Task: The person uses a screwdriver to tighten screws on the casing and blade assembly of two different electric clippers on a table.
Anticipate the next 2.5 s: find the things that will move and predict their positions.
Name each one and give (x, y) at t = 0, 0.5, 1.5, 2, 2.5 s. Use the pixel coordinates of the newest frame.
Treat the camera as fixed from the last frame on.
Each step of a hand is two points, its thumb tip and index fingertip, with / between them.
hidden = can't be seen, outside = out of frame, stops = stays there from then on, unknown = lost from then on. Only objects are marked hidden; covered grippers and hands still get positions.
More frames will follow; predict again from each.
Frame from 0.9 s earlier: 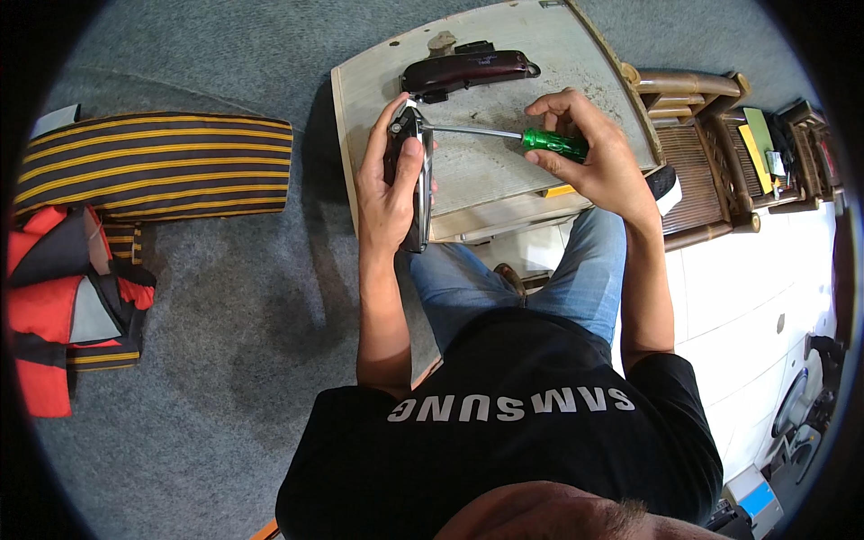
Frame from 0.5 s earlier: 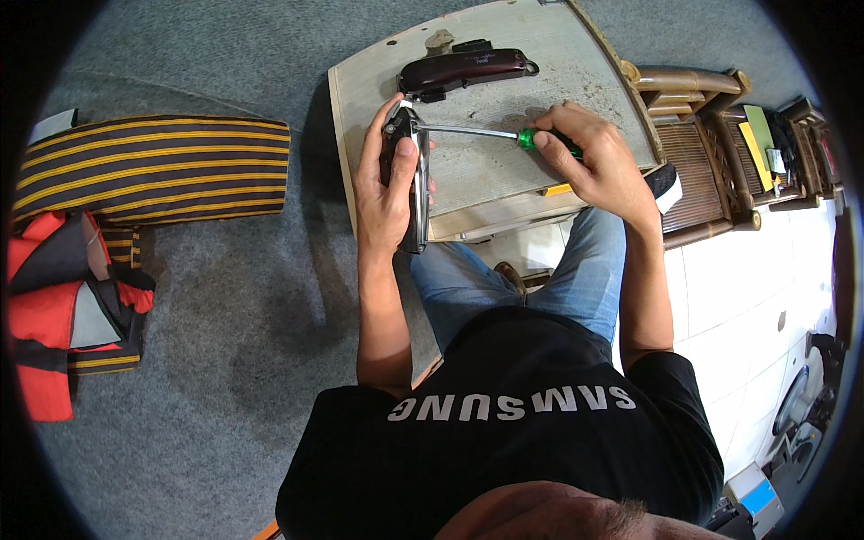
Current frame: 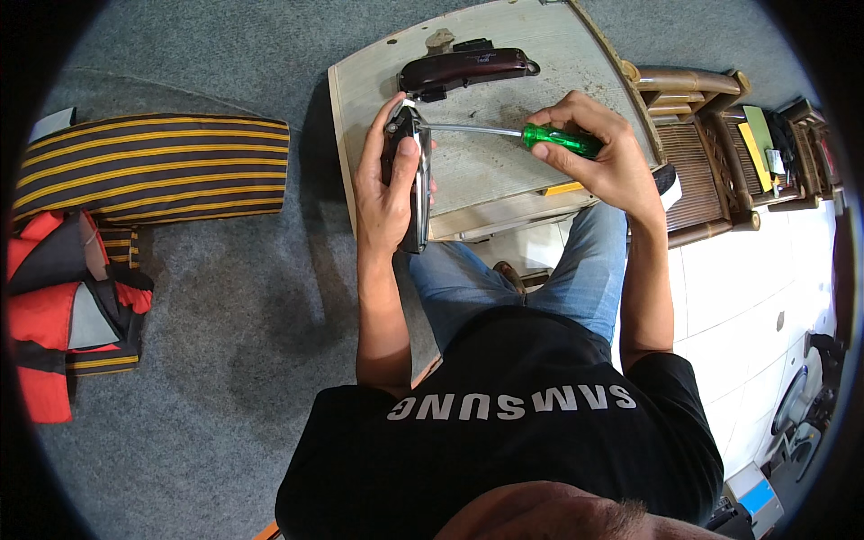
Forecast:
right hand: (536, 150)/(535, 122) (540, 151)/(536, 124) (544, 134)/(540, 123) (546, 138)/(540, 114) (543, 144)/(538, 109)

